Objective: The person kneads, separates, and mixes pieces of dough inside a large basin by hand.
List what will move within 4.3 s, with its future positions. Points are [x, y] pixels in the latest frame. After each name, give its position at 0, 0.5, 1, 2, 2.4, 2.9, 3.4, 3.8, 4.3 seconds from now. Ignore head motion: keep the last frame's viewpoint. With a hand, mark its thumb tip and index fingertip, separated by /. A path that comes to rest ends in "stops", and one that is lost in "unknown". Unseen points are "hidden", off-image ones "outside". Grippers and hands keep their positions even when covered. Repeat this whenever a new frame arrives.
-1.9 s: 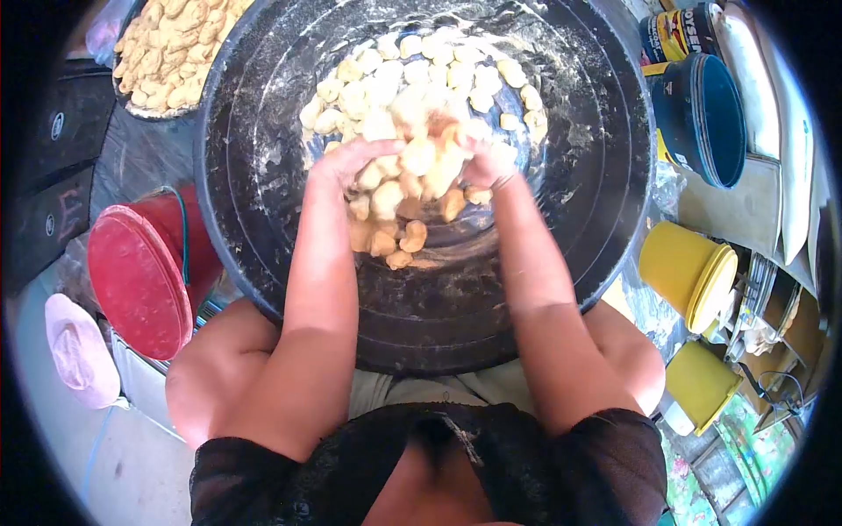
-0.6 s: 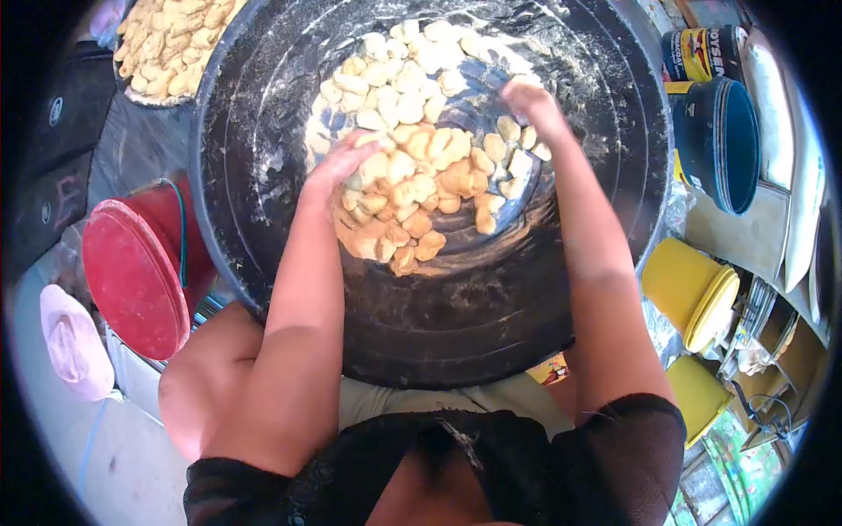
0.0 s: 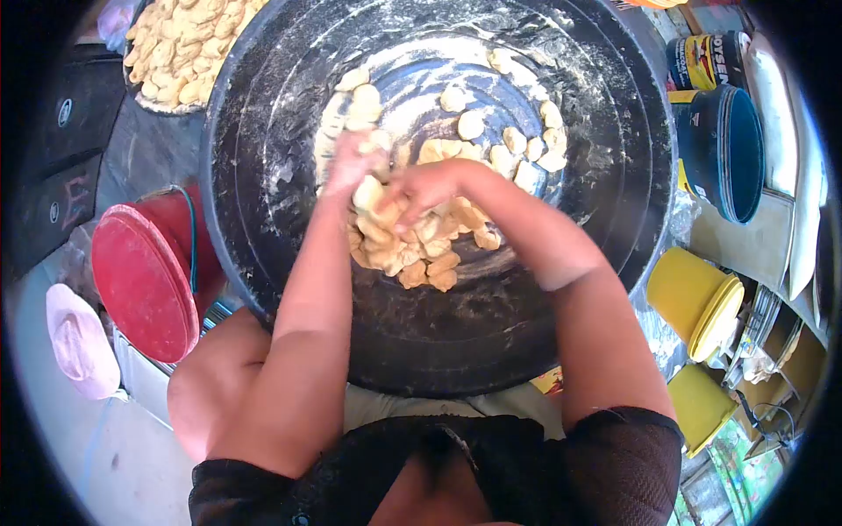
pile of dough pieces: [414, 204] [422, 198] [414, 186] [412, 206] [428, 230] [414, 237] stops
handful of dough pieces: hidden hidden hidden hidden hidden hidden hidden [415, 270] [413, 292]
left hand: [381, 146]/[376, 134] [368, 129]/[362, 118] [360, 86]/[345, 75] [382, 104]/[376, 103] [430, 190]/[407, 175] [393, 184]/[366, 163] [362, 176]/[360, 184] [376, 209]/[364, 211] [408, 268]/[400, 250]
right hand: [403, 214]/[388, 190] [402, 234]/[411, 195] [444, 99]/[463, 66] [403, 130]/[403, 128] [430, 209]/[431, 179] [450, 227]/[467, 197] [461, 228]/[452, 232] [457, 242]/[442, 251] [437, 266]/[422, 269]

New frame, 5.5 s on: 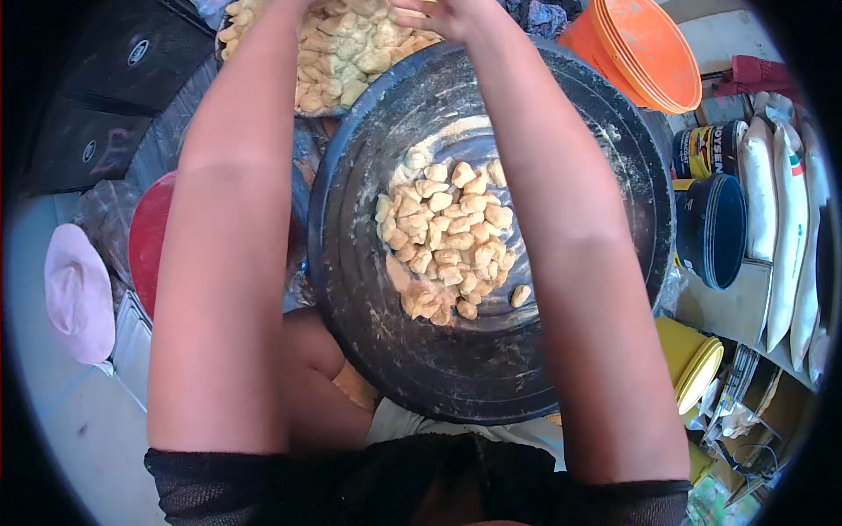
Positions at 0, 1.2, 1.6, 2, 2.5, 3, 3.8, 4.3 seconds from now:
pile of dough pieces: [447, 239] [458, 283] [454, 292] [443, 270] [443, 270] [442, 278] [458, 285] [449, 277]
handful of dough pieces: hidden [460, 267] [462, 257] [425, 25] hidden hidden hidden hidden
handful of dough pieces: hidden hidden hidden hidden hidden hidden [458, 279] [407, 6]
left hand: outside [424, 271]/[452, 232] [450, 253]/[461, 230] [405, 11]/outside [326, 6]/outside [399, 216]/[430, 179] [436, 286]/[451, 262] outside
right hand: outside [470, 308]/[484, 264] [467, 269]/[475, 246] [445, 9]/outside [477, 102]/[485, 102] [440, 304]/[446, 265] [465, 294]/[469, 268] outside

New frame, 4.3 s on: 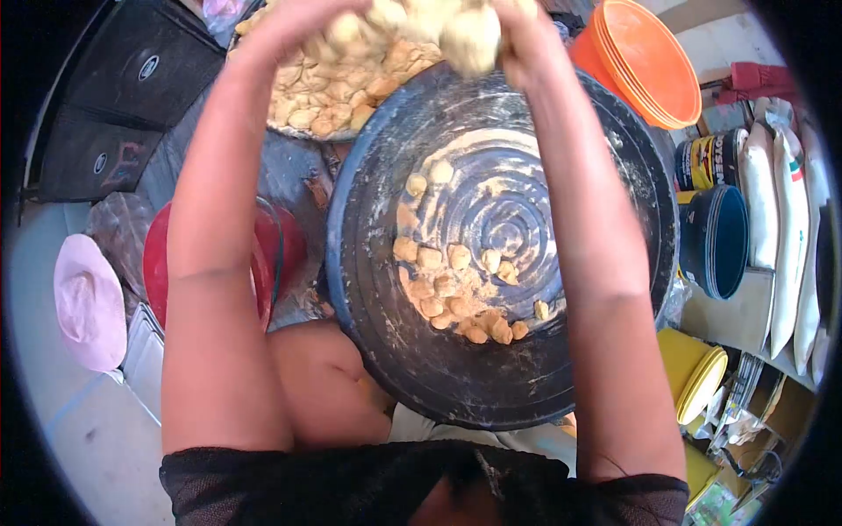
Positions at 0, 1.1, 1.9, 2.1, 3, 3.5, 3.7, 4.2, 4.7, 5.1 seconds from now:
pile of dough pieces: [458, 292] [439, 289] [459, 307] [455, 307] [448, 298] [448, 298] [450, 300] [433, 287] [496, 302] [498, 298]
left hand: [370, 9]/outside [336, 25]/outside [420, 277]/[450, 255] [418, 262]/[447, 252] [324, 29]/[307, 2] [390, 84]/[395, 68] [384, 65]/[396, 55] [351, 14]/outside [474, 304]/[477, 297] [517, 270]/[506, 274]
right hand: outside [427, 249]/[420, 226] [493, 330]/[523, 302] [482, 340]/[496, 313] [359, 41]/[370, 38] [459, 233]/[483, 214] [434, 322]/[432, 289] [426, 300]/[412, 287] [490, 315]/[503, 295] [505, 292]/[516, 277]

